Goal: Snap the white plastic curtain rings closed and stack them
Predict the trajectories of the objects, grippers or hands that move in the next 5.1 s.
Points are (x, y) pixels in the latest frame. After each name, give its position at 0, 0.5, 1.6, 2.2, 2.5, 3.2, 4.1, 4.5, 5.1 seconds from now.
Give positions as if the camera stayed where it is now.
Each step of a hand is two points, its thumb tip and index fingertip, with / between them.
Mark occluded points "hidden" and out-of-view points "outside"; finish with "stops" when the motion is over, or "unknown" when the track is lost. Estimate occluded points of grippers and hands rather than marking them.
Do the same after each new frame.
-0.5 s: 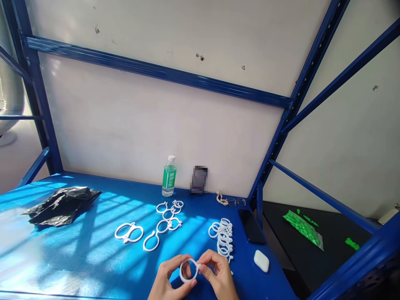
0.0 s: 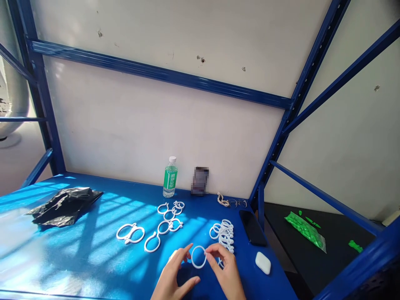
white plastic curtain ring: (199, 257) (225, 240) hidden hidden hidden hidden hidden hidden hidden
white plastic curtain ring: (152, 242) (151, 244) (193, 264) (192, 268) (191, 272) (215, 243) hidden hidden hidden
white plastic curtain ring: (136, 235) (136, 235) (136, 235) (136, 235) (136, 235) (136, 235) (165, 247) (187, 258) (194, 257)
left hand: (197, 273)/(194, 247) (151, 252)/(154, 252) (195, 274)/(193, 248) (202, 271)/(192, 272) (201, 274)/(189, 275) (164, 247)/(165, 237) (171, 247)/(172, 243) (182, 247)/(184, 244) (192, 258)/(192, 243)
right hand: (207, 251)/(205, 255) (232, 234)/(230, 237) (203, 257)/(197, 257) (203, 260)/(199, 262) (203, 263)/(200, 265) (220, 239)/(219, 242) (231, 234)/(230, 237) (221, 242)/(218, 240) (201, 257)/(199, 258)

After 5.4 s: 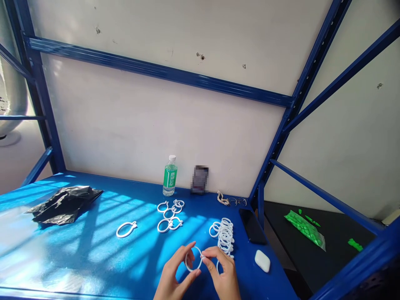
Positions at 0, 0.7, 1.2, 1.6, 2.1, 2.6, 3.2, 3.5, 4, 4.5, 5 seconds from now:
white plastic curtain ring: (194, 259) (194, 260) (226, 234) (226, 235) hidden hidden hidden hidden hidden hidden hidden
white plastic curtain ring: (126, 229) (126, 229) (126, 229) (134, 238) (173, 238) (193, 253) (193, 260) (193, 260) (196, 259) (221, 238) (225, 236)
white plastic curtain ring: (164, 226) (164, 226) (164, 226) (164, 226) (164, 226) (164, 226) (164, 226) (164, 226) (164, 226) (164, 226) (162, 234)
left hand: (199, 268)/(198, 243) (199, 269)/(198, 245) (129, 239)/(131, 232) (134, 241)/(135, 241) (172, 246)/(174, 250) (196, 262)/(196, 260) (197, 266)/(196, 245) (199, 266)/(198, 246) (202, 263)/(201, 248) (172, 238)/(174, 227) (163, 239)/(165, 241)
right hand: (204, 255)/(200, 260) (204, 254)/(201, 261) (235, 230)/(233, 232) (233, 230)/(231, 233) (228, 235)/(226, 232) (201, 255)/(198, 251) (201, 255)/(197, 251) (203, 254)/(198, 254) (205, 251)/(202, 255) (225, 234)/(223, 235) (233, 230)/(231, 232)

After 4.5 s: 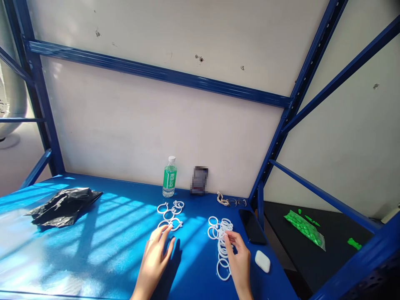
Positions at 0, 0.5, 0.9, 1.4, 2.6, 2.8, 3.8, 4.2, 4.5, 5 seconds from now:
white plastic curtain ring: (163, 227) (163, 236) (174, 237) (195, 248) (198, 251) (209, 239) (226, 235) hidden hidden hidden
white plastic curtain ring: (175, 224) (175, 224) (175, 224) (175, 224) (175, 224) (175, 224) (181, 237) (191, 244) (198, 253) (199, 258)
left hand: (172, 239)/(174, 228) (163, 241)/(165, 242) (173, 243)/(174, 247) (193, 257)/(194, 260) (201, 258)/(199, 239) (186, 247)/(186, 230) (181, 243)/(182, 249) (188, 253)/(191, 259) (194, 264)/(198, 263) (204, 269)/(201, 248)
right hand: (225, 235)/(223, 235) (234, 231)/(231, 232) (231, 232)/(229, 231) (204, 251)/(203, 240) (206, 247)/(203, 248) (216, 240)/(214, 239) (234, 231)/(233, 232) (218, 240)/(216, 235) (206, 251)/(202, 245) (206, 252)/(203, 253)

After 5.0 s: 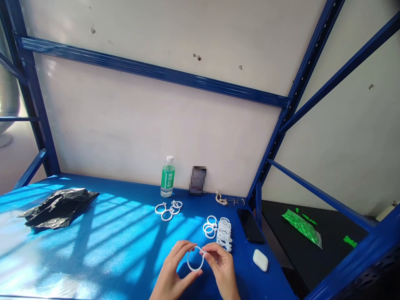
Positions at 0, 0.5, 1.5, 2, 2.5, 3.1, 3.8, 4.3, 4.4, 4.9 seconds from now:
white plastic curtain ring: (196, 258) (195, 262) (224, 234) hidden hidden hidden hidden hidden hidden hidden
white plastic curtain ring: (167, 215) (167, 215) (168, 218) (177, 236) (193, 261) (195, 259) (197, 251) (224, 234) (224, 234) hidden
white plastic curtain ring: (175, 209) (175, 209) (175, 209) (175, 209) (175, 209) (175, 209) (175, 209) (175, 209) (174, 210) (173, 234)
white plastic curtain ring: (177, 205) (177, 205) (177, 205) (177, 205) (177, 205) (177, 205) (177, 205) (177, 205) (177, 205) (176, 226)
left hand: (202, 268)/(199, 247) (204, 274)/(202, 251) (169, 234)/(173, 224) (178, 238)/(178, 244) (193, 245)/(194, 254) (204, 268)/(202, 244) (202, 260)/(202, 238) (180, 225)/(181, 216) (180, 225)/(181, 215) (175, 240)/(179, 240)
right hand: (204, 251)/(201, 252) (204, 256)/(203, 258) (231, 229)/(230, 230) (229, 230)/(226, 230) (201, 253)/(196, 246) (204, 252)/(201, 253) (208, 246)/(205, 249) (231, 230)/(230, 232) stops

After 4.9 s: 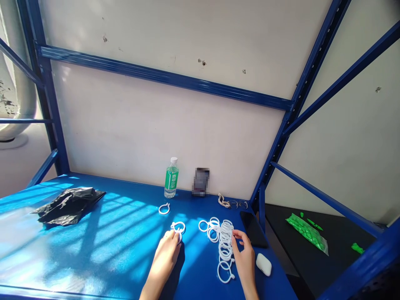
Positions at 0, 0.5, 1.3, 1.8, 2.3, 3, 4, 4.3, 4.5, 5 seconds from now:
white plastic curtain ring: (176, 235) (184, 253) (191, 258) (195, 259) (196, 261) (226, 238) hidden hidden hidden hidden
white plastic curtain ring: (179, 227) (181, 263) (181, 263) (181, 263) (181, 263) (179, 262) (191, 245) (194, 249) stops
left hand: (177, 242)/(182, 242) (183, 254)/(178, 267) (197, 262)/(195, 253) (199, 267)/(196, 249) (197, 268)/(195, 251) (176, 273)/(178, 269) (189, 245)/(191, 253) (194, 254)/(195, 260) (197, 257)/(194, 258) (197, 249)/(196, 254)
right hand: (232, 234)/(231, 234) (203, 256)/(198, 245) (199, 256)/(196, 258) (206, 255)/(203, 258) (206, 257)/(204, 263) (235, 232)/(233, 235) (212, 248)/(212, 245) (198, 258)/(198, 255) (202, 254)/(200, 255) (205, 249)/(201, 248)

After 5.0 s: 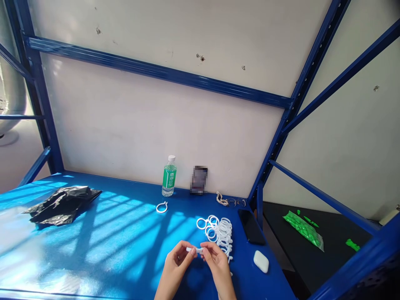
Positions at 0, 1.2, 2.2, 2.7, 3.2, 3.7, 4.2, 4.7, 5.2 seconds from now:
white plastic curtain ring: (194, 250) (195, 250) (225, 235) hidden hidden hidden hidden hidden hidden
white plastic curtain ring: (162, 208) (162, 208) (166, 227) (188, 244) (192, 263) (195, 252) (195, 257) (195, 254) (207, 251)
left hand: (195, 247)/(194, 252) (197, 241)/(193, 243) (165, 229)/(169, 233) (187, 241)/(186, 250) (198, 246)/(196, 257) (200, 257)/(199, 239) (202, 262)/(199, 248) (201, 259)/(199, 244) (209, 258)/(209, 241)
right hand: (203, 246)/(199, 246) (205, 246)/(202, 253) (232, 230)/(230, 232) (227, 233)/(226, 233) (199, 253)/(196, 251) (204, 250)/(202, 249) (205, 252)/(202, 256) (204, 249)/(201, 252) (235, 232)/(231, 232)

